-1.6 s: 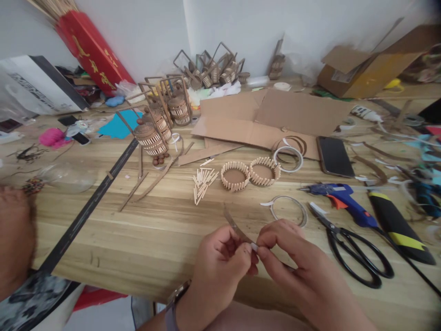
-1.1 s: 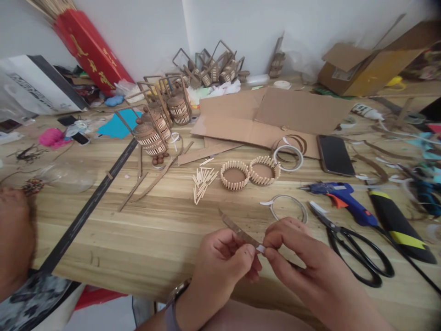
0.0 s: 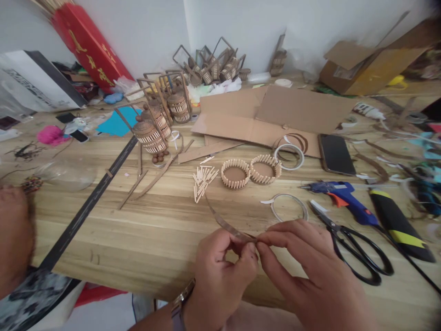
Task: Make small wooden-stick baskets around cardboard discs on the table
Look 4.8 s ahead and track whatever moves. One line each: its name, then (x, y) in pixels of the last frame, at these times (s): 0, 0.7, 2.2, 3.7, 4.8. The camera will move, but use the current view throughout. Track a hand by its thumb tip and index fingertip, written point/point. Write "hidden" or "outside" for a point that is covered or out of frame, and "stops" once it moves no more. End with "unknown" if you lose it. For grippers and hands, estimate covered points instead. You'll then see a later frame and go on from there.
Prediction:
long brown cardboard strip: (229, 228) (232, 230) (234, 233) (234, 236) (231, 232)
right hand: (262, 244)/(257, 245) (269, 239)/(267, 248) (260, 245)/(261, 261) (268, 243)/(264, 251) (363, 208)/(351, 198)

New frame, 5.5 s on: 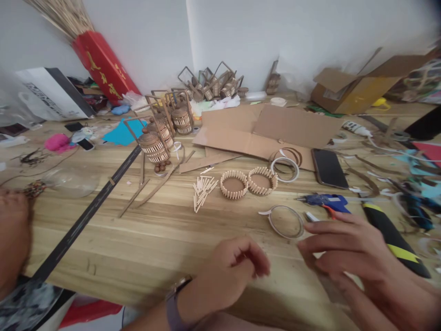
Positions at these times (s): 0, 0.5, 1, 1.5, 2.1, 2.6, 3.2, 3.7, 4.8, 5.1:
long brown cardboard strip: (288, 259) (337, 273) (334, 293) (352, 312) (341, 306) outside outside outside (344, 327) (347, 329)
round wooden-stick basket with cardboard base: (234, 184) (235, 184) (244, 235) (254, 283) (258, 273) (250, 264) (272, 295) (260, 270) (252, 309) (253, 310)
left hand: (257, 265)/(262, 275) (233, 197)/(236, 193) (242, 227)/(240, 232) (258, 268)/(253, 280) (266, 260)/(263, 270) (240, 233)/(235, 246) (269, 259)/(249, 265) (257, 254)/(240, 263) (264, 270)/(249, 299) (274, 285)/(243, 301)

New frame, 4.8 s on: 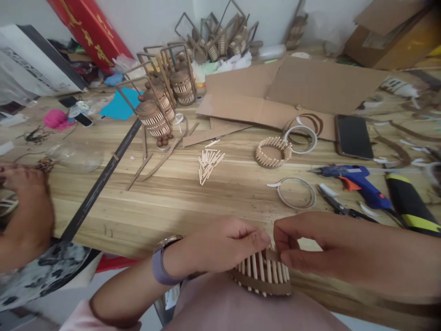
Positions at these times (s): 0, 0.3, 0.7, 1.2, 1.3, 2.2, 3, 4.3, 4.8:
long brown cardboard strip: (358, 289) (360, 290) (319, 268) (280, 248) (278, 245) (270, 222) (258, 215) (310, 257) (312, 258)
round wooden-stick basket with cardboard base: (262, 270) (263, 271) (264, 272) (263, 260) (260, 253) (252, 214) (245, 200) stops
left hand: (274, 237)/(256, 261) (285, 250)/(251, 262) (289, 266)/(265, 271) (280, 251)/(258, 266) (279, 247)/(255, 262) (259, 227)/(250, 240) (237, 214)/(242, 217) (249, 220)/(244, 224) (250, 221)/(242, 224)
right hand: (280, 251)/(290, 265) (282, 249)/(288, 265) (285, 250)/(291, 267) (287, 243)/(287, 259) (285, 238)/(283, 252) (282, 209)/(281, 222) (271, 205)/(264, 215) (282, 212)/(269, 204) (273, 207)/(269, 212)

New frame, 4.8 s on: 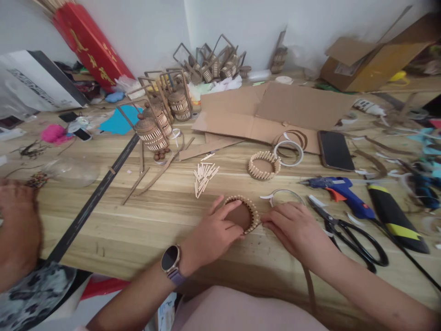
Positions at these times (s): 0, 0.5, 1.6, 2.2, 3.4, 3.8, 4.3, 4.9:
long brown cardboard strip: (305, 271) (315, 265) (261, 221) hidden (249, 222) (253, 224) (258, 226) hidden
left hand: (245, 234)/(237, 237) (241, 232)/(239, 236) (248, 227)/(246, 232) (245, 228)/(241, 232) (244, 228)/(241, 232) (242, 227)/(238, 228) (243, 227)/(241, 233) (243, 229)/(241, 230)
right hand: (265, 219)/(263, 224) (268, 210)/(255, 219) (271, 218)/(269, 220) (262, 204)/(257, 213) (261, 207)/(248, 211) (254, 214)/(252, 221) (271, 221)/(265, 214) (262, 200)/(247, 206)

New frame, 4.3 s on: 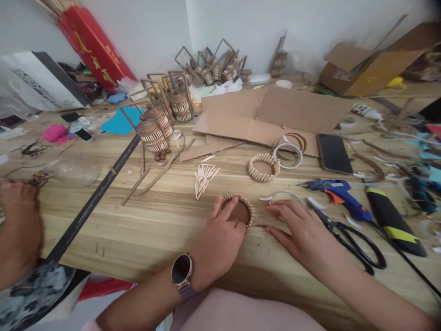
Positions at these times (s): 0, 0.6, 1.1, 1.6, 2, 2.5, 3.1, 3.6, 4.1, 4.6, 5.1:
long brown cardboard strip: (258, 227) hidden hidden (259, 230) (256, 221) (255, 216) (256, 223) (250, 219) (254, 216) (258, 214) hidden
left hand: (243, 228)/(240, 234) (243, 230)/(241, 232) (238, 228)/(239, 224) (243, 228)/(238, 233) (244, 230)/(239, 232) (243, 231)/(239, 233) (236, 223)/(233, 226) (237, 222)/(237, 225) (247, 227)/(240, 219) (246, 224)/(245, 229) (239, 233)/(239, 225)
right hand: (270, 222)/(265, 216) (262, 202)/(247, 207) (263, 223)/(251, 227) (273, 227)/(271, 235) (264, 211)/(262, 218) (263, 206)/(261, 215) (266, 217)/(257, 204) (261, 206)/(251, 208) (262, 212)/(255, 217) (272, 207)/(268, 208) (259, 211)/(249, 218)

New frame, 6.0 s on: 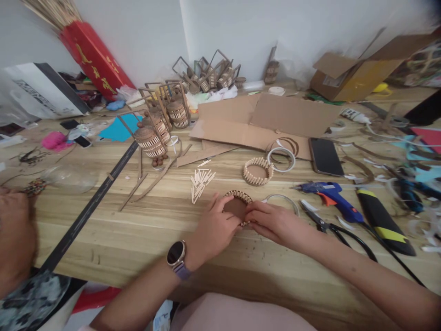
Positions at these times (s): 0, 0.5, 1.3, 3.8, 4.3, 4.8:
round wooden-stick basket with cardboard base: (237, 209) (236, 206) (231, 199) (229, 203) stops
small thin strip scrap: hidden hidden hidden hidden (369, 147) (337, 162)
left hand: (240, 225)/(240, 226) (240, 222)/(238, 227) (245, 226)/(250, 217) unknown
right hand: (250, 222)/(245, 225) (249, 218)/(246, 223) (359, 258)/(346, 256) (338, 160)/(339, 155) (364, 148)/(367, 143) (360, 158)/(341, 166)

